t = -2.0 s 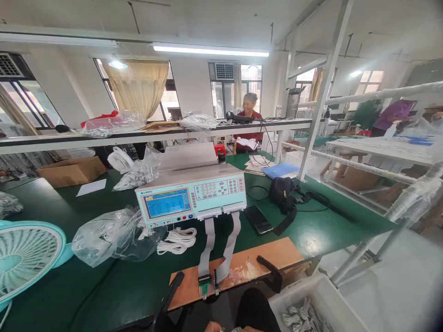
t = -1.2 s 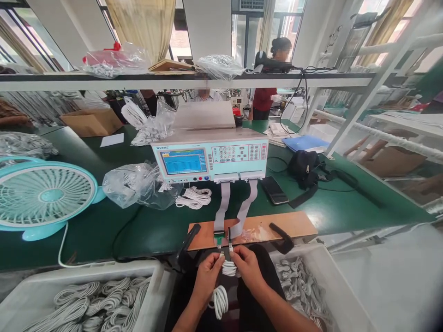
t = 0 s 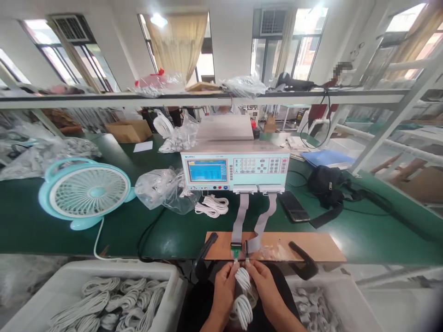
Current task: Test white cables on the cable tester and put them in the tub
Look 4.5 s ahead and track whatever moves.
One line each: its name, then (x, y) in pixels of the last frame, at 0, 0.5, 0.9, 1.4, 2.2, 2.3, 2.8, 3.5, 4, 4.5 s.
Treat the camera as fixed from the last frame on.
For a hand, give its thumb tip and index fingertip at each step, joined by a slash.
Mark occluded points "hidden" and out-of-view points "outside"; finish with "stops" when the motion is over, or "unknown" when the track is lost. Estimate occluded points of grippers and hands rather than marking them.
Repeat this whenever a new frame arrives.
coiled white cable: (242, 312) (242, 300) (244, 300) outside (258, 307) (258, 306) (253, 297) (246, 313) (247, 310) (249, 287)
left hand: (239, 263)/(243, 270) (238, 259)/(236, 274) (240, 260)/(239, 271) (242, 279)/(247, 291) (254, 295)/(252, 305) (254, 294)/(251, 303) (247, 299)/(251, 298) (245, 280)/(240, 277) (247, 275)/(243, 272) (244, 271)/(240, 266)
right hand: (246, 262)/(243, 268) (247, 263)/(243, 269) (246, 263)/(245, 271) (297, 302)/(296, 297) (259, 313)/(254, 293) (259, 313)/(253, 294) (261, 309)/(254, 305) (252, 303)/(244, 309) (249, 305)/(245, 308) (247, 267)/(249, 273)

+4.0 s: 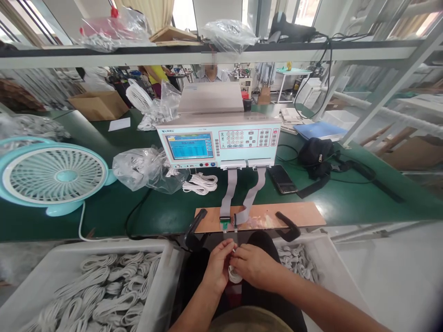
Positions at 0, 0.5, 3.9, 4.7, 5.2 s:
coiled white cable: (235, 272) (236, 254) hidden hidden hidden
coiled white cable: hidden hidden (235, 248) (226, 257) (233, 255)
left hand: (235, 244)/(232, 242) (232, 241)/(229, 237) (220, 243)/(221, 253) (228, 235)/(229, 247) (227, 235)/(230, 247)
right hand: (236, 269)/(232, 271) (235, 237)/(237, 242) (236, 233)/(232, 239) (235, 253)/(231, 256) (236, 240)/(239, 246)

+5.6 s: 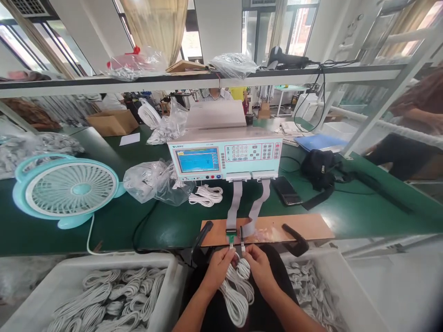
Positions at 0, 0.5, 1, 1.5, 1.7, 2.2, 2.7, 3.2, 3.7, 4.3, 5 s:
coiled white cable: (244, 289) (244, 290) (229, 277) (232, 274) (248, 293) (247, 304) (253, 277) (256, 289) (246, 295) (244, 266) (247, 266)
coiled white cable: (235, 306) (235, 308) (218, 285) (222, 282) (237, 307) (237, 325) (241, 321) outside outside (249, 315) (237, 311)
left hand: (234, 248)/(237, 262) (234, 248)/(238, 260) (231, 245)/(239, 258) (235, 242)/(239, 258) (236, 249)/(241, 262) (239, 261)/(243, 273) (245, 279)/(246, 270) (251, 286)/(255, 287) (245, 272)/(240, 279) (238, 256)/(240, 259) (235, 254)/(235, 267)
right hand: (243, 251)/(248, 259) (243, 250)/(245, 255) (243, 249)/(240, 254) (243, 249)/(240, 253) (243, 249)/(243, 256) (287, 273)/(290, 277) (261, 285)/(261, 262) (254, 300)/(249, 264) (247, 279)/(246, 283) (244, 251)/(242, 257) (243, 249)/(241, 254)

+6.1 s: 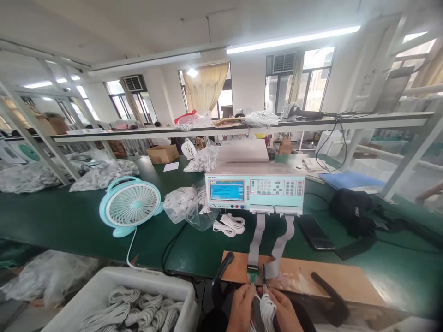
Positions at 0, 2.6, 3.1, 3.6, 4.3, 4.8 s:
coiled white cable: (252, 326) hidden hidden (266, 320) (265, 313) (266, 310)

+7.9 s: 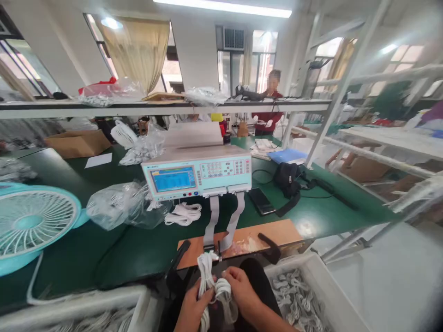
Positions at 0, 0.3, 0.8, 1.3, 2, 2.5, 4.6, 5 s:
coiled white cable: (206, 272) (212, 288) (217, 299) (211, 306) (220, 288) (217, 286) (212, 281) (235, 296)
coiled white cable: (204, 316) outside hidden hidden outside (196, 323) hidden outside
left hand: (214, 286)/(215, 279) (221, 302)/(221, 296) (235, 317)/(235, 308) (218, 307)/(216, 308) (217, 276)/(218, 279) (212, 270)/(212, 282) (210, 261)/(209, 276) (214, 271)/(220, 282)
right hand: (221, 272)/(224, 283) (269, 282)/(271, 285) (228, 293)/(222, 295) (224, 297)/(223, 298) (221, 269)/(220, 275) (217, 264)/(220, 272) (215, 265)/(213, 270) (237, 273)/(240, 283)

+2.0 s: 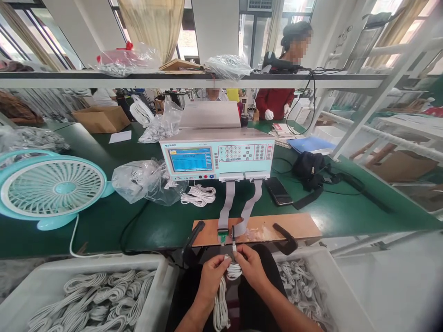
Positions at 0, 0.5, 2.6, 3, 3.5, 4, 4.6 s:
coiled white cable: (234, 270) (232, 268) (227, 263) (249, 280) hidden hidden hidden
coiled white cable: (221, 307) (211, 298) hidden (226, 310) (236, 313) (237, 294) (238, 273)
left hand: (231, 258)/(232, 261) (227, 252)/(226, 264) (225, 244)/(223, 257) (230, 254)/(234, 265) (239, 254)/(244, 267) (235, 274)/(231, 279) (233, 258)/(232, 265)
right hand: (236, 253)/(234, 258) (233, 249)/(235, 256) (231, 249)/(228, 253) (252, 260)/(254, 269) outside (238, 279)/(235, 284) (235, 253)/(238, 258)

